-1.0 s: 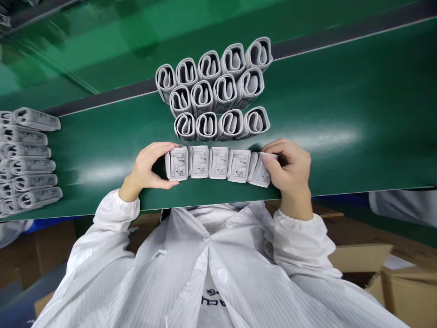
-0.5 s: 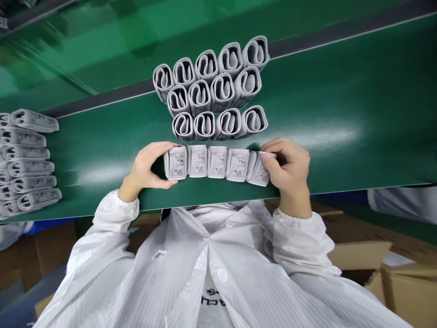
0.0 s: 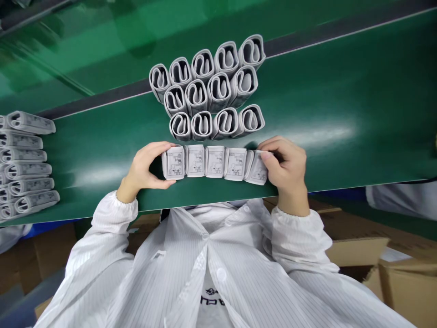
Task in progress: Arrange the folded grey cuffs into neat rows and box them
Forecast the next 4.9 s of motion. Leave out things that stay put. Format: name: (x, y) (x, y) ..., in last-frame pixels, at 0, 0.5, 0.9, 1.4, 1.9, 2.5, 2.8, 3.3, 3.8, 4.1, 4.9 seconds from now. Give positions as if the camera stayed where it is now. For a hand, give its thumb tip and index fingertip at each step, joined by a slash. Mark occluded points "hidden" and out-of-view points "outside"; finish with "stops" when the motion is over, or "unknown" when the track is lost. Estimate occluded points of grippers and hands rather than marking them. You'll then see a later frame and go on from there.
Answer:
row of five folded grey cuffs: (215, 162) (214, 162) (214, 162) (213, 162) (213, 161) (212, 160) (211, 160) (211, 159) (210, 158) (210, 157) (208, 155)
left hand: (177, 183)/(171, 146) (176, 183)/(171, 146) (177, 182)/(172, 146) (176, 179)/(173, 145) (175, 179)/(171, 145) (170, 181)/(161, 143) (165, 174)/(157, 140) (169, 175)/(160, 143) (172, 168)/(169, 142) (171, 167)/(171, 141) (170, 165)/(168, 138)
right hand: (258, 151)/(258, 157) (259, 151)/(258, 157) (265, 149)/(259, 158) (270, 149)/(258, 157) (263, 149)/(258, 157) (260, 149)/(262, 158) (263, 148)/(264, 158) (264, 149)/(263, 158) (273, 148)/(258, 156) (277, 150)/(253, 154) (278, 149)/(250, 153)

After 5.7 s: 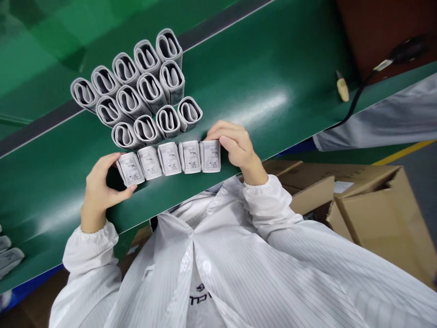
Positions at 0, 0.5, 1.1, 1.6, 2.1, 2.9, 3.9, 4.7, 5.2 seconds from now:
row of five folded grey cuffs: (169, 159) (170, 161) (161, 158) (163, 161) (112, 76) (88, 59) hidden hidden hidden
bunch of folded grey cuffs: (139, 94) (139, 94) (135, 115) (133, 122) (86, 11) outside stops
left hand: (136, 181)/(122, 155) (136, 181)/(117, 166) (170, 193)/(154, 171) (144, 173)/(109, 154) (81, 65)/(38, 23) (36, 50)/(1, 20) (265, 154)/(281, 127) (264, 145)/(280, 122) (252, 142)/(268, 126)
right hand: (219, 138)/(204, 146) (207, 151)/(205, 153) (133, 88)/(124, 66) (177, 127)/(162, 89) (126, 26)/outside outside (336, 250)/(328, 249) unknown

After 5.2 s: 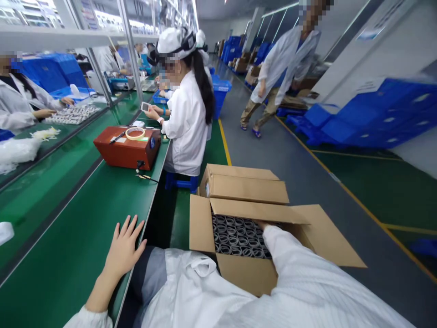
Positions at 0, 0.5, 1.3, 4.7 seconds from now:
bunch of folded grey cuffs: hidden (266, 203) (55, 258) outside
left hand: (144, 237)/(144, 221) (143, 242)/(145, 226) (81, 318)/(44, 313) (75, 304)/(67, 286)

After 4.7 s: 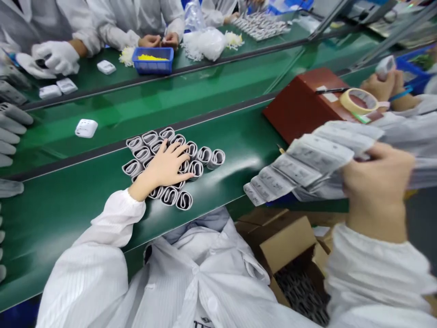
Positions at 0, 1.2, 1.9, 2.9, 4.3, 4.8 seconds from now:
bunch of folded grey cuffs: (167, 167) (145, 180) (162, 163) (162, 174) (159, 183) (161, 175)
bunch of folded grey cuffs: (311, 161) (258, 145) stops
left hand: (193, 173)/(190, 158) (122, 192)/(118, 182) (133, 150)/(129, 140) (176, 233)/(183, 226) (179, 226)/(178, 197) (175, 208)/(174, 182)

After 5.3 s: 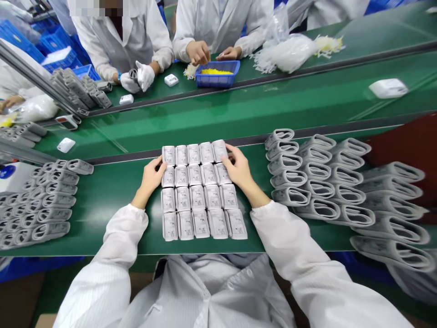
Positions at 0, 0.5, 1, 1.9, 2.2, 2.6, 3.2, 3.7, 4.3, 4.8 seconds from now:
left hand: (166, 160)/(167, 156) (172, 155)/(171, 148) (173, 157)/(175, 149) (174, 158)/(172, 146) (175, 159)/(172, 146) (172, 156)/(172, 146) (170, 155)/(172, 146) (170, 152)/(170, 145) stops
right hand: (219, 156)/(220, 146) (226, 155)/(232, 145) (227, 156)/(233, 145) (227, 156)/(233, 145) (227, 156)/(233, 145) (226, 156)/(232, 144) stops

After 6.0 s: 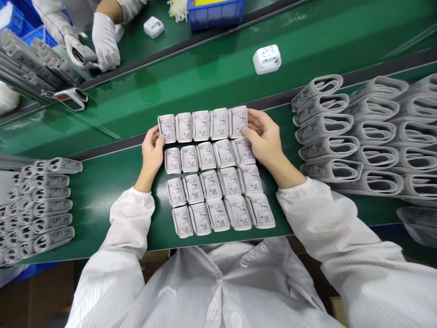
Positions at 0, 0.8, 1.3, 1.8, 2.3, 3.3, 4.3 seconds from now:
left hand: (163, 133)/(162, 125) (154, 130)/(161, 132) (152, 130)/(157, 126) (152, 129)/(158, 126) (164, 130)/(161, 124) (151, 128)/(155, 125) (152, 128)/(155, 124)

